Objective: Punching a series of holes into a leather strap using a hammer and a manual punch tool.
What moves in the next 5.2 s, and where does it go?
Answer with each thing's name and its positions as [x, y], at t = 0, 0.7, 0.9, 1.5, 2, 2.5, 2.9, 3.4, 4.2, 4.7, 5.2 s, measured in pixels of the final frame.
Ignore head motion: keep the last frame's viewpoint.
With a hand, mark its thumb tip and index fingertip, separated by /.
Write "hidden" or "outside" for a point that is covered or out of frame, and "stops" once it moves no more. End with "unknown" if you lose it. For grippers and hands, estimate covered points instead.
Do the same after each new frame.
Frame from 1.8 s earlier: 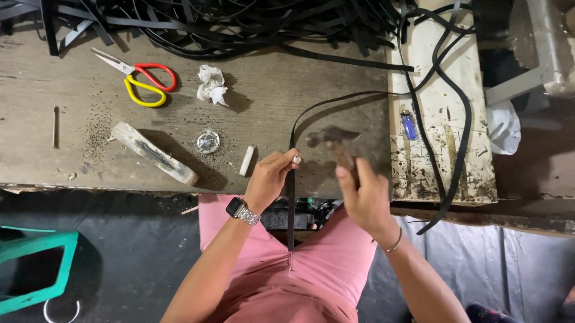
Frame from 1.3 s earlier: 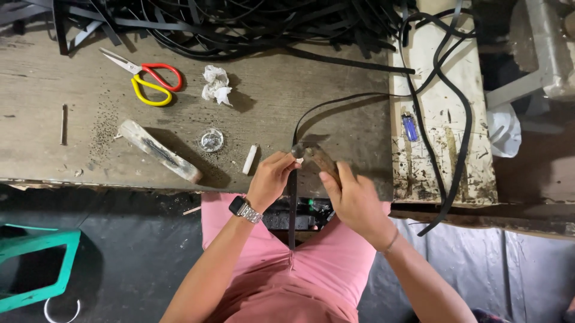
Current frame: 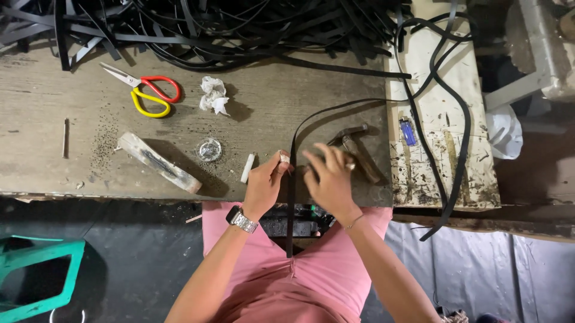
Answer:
metal punch with white wrapping: [285, 159] [278, 158] [274, 157] [272, 156] [275, 156] [284, 159] [286, 159] [292, 164] [291, 161] [290, 161] [296, 169]
long black leather strap: [306, 118] [299, 99] [303, 105] [301, 104] [298, 105] [298, 105] [300, 105] stops
left hand: [285, 164]/[285, 154] [280, 160]/[283, 156] [274, 158]/[276, 151] [271, 158]/[275, 152] [275, 156]/[279, 149] [282, 163]/[284, 157] [284, 164]/[287, 159] [290, 167]/[296, 160] [288, 164]/[297, 161] [288, 162]/[297, 165] [291, 170]/[302, 166]
right hand: [307, 167]/[305, 154] [291, 166]/[285, 143] [283, 184]/[289, 146] [285, 181]/[289, 151] [281, 200]/[287, 154] [282, 202]/[288, 156] [282, 203]/[288, 156] [348, 155]/[359, 139] [336, 162]/[338, 151] [289, 187]/[296, 167] [351, 160]/[364, 142]

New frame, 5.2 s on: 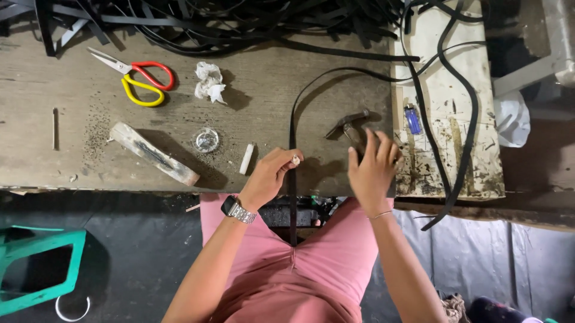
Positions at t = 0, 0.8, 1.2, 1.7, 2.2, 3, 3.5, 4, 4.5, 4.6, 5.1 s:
hammer with wooden handle: [354, 138] [345, 162] [343, 151] [358, 137] [358, 137] [358, 137] [358, 137] [360, 139] [342, 157] [354, 159] [361, 134]
metal punch with white wrapping: [296, 161] [297, 163] [296, 161] [294, 158] [280, 145] [284, 146] [291, 153] [295, 155] stops
left hand: [291, 161]/[302, 157] [291, 162]/[300, 163] [295, 162]/[298, 164] [289, 161]/[297, 154] [273, 148]/[280, 145] [283, 148]/[289, 143] [292, 156]/[294, 149] [292, 158]/[298, 150] stops
right hand: [353, 150]/[367, 131] [343, 182]/[346, 180] [338, 167]/[348, 157] [287, 179]/[293, 151] [287, 184]/[290, 153] [288, 184]/[292, 153] [286, 184]/[296, 152] [353, 151]/[362, 147] [341, 173]/[348, 173] [346, 177]/[354, 173] [360, 144]/[370, 135]

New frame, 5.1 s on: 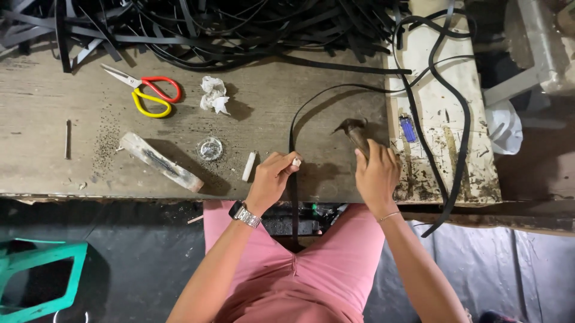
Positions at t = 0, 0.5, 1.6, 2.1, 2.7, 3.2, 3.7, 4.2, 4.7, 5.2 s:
hammer with wooden handle: [358, 141] [356, 144] [356, 144] [356, 144] [347, 149] [354, 163] [353, 140] stops
metal punch with white wrapping: [296, 162] [288, 155] [285, 156] [292, 162] [295, 164] [296, 163] [294, 162] [275, 150] [283, 154] [286, 155]
long black leather strap: [304, 105] [304, 104] [308, 114] [309, 113] [304, 115] [305, 115] [304, 116] [308, 117] stops
left hand: [296, 165]/[300, 158] [289, 157]/[293, 153] [288, 158]/[288, 148] [290, 164]/[296, 157] [292, 166]/[300, 158] [290, 166]/[298, 161] [290, 166]/[297, 156] [273, 150]/[282, 149] [284, 157]/[288, 150] [286, 157]/[291, 151]
right hand: [358, 151]/[367, 142] [288, 184]/[294, 158] [291, 195]/[293, 162] [297, 187]/[301, 168] [342, 168]/[349, 172] [345, 175]/[346, 174] [352, 151]/[362, 142] [288, 185]/[290, 155] [288, 190]/[291, 161] [287, 190]/[293, 162]

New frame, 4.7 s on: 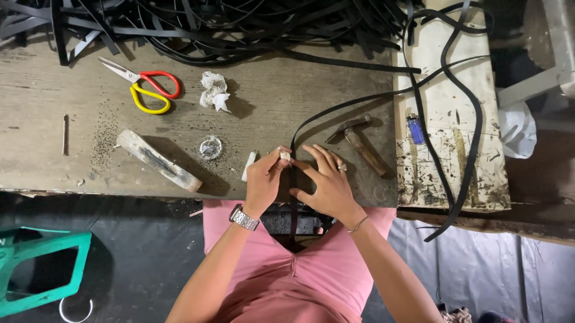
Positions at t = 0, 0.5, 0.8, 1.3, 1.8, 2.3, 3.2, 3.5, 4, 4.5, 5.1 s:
hammer with wooden handle: [358, 144] [358, 144] [358, 144] [346, 157] [338, 169] [357, 143] [360, 148] stops
metal punch with white wrapping: [285, 155] [288, 157] [295, 163] [297, 165] [297, 166] [295, 164] [276, 152] [267, 150] [263, 174] [244, 185] [251, 187]
left hand: [286, 159]/[290, 151] [287, 159]/[293, 153] [289, 164]/[299, 159] [291, 166]/[301, 163] [292, 165]/[299, 167] [291, 165]/[300, 160] [276, 153]/[282, 146] [267, 151]/[271, 144] [260, 177]/[267, 166] [240, 187]/[246, 177] [245, 189]/[249, 180]
right hand: [289, 192]/[293, 163] [288, 193]/[294, 163] [322, 166]/[327, 146] [340, 174]/[349, 161] [327, 186]/[338, 172] [359, 157]/[362, 142] [290, 185]/[292, 156] [314, 167]/[309, 155] [330, 189]/[329, 181] [329, 198]/[329, 191] [341, 208]/[353, 190]

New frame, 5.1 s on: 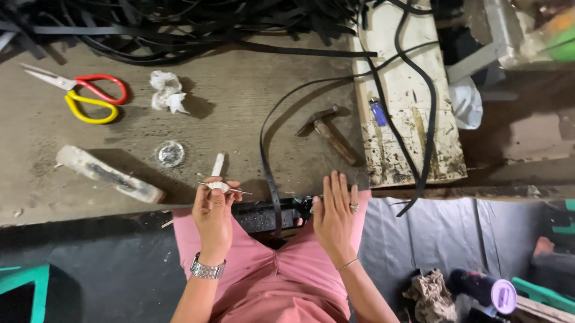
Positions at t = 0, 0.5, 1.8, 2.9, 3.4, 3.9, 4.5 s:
metal punch with white wrapping: [221, 188] [232, 168] [231, 162] [228, 159] [229, 159] [230, 160] [234, 167]
left hand: [215, 190]/[218, 181] [226, 168]/[231, 159] [222, 162]/[228, 153] [222, 161]/[226, 152] [223, 161]/[225, 152] [224, 162]/[226, 153] [228, 169]/[231, 160]
right hand: [316, 196]/[325, 177] [299, 200]/[314, 177] [276, 167]/[274, 162] [270, 166]/[270, 161] [269, 166]/[269, 162] [267, 168]/[266, 164] [269, 175]/[266, 172]

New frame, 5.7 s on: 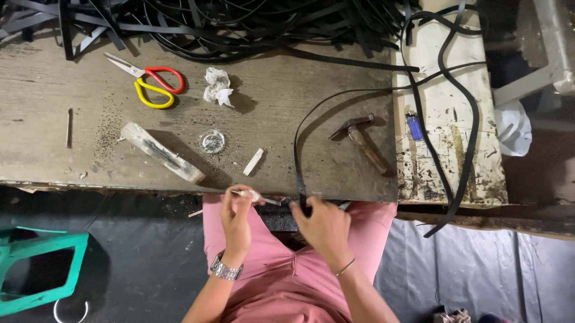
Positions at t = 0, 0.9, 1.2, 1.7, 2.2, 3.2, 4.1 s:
metal punch with white wrapping: [253, 196] [236, 140] [234, 143] [242, 154] [249, 157] [257, 158] [283, 177]
long black leather strap: [310, 112] [285, 99] [281, 102] [287, 104] [297, 97] [303, 91] [323, 87]
left hand: [250, 195]/[251, 191] [226, 127]/[240, 133] [224, 129]/[238, 136] [234, 142]/[246, 149] [243, 144]/[255, 151] [250, 146]/[263, 152] [279, 171]/[287, 182]
right hand: [292, 206]/[306, 209] [271, 177]/[276, 138] [275, 196]/[272, 173] [297, 194]/[305, 163] [279, 218]/[286, 182] [320, 199]/[331, 176] [299, 170]/[293, 170]

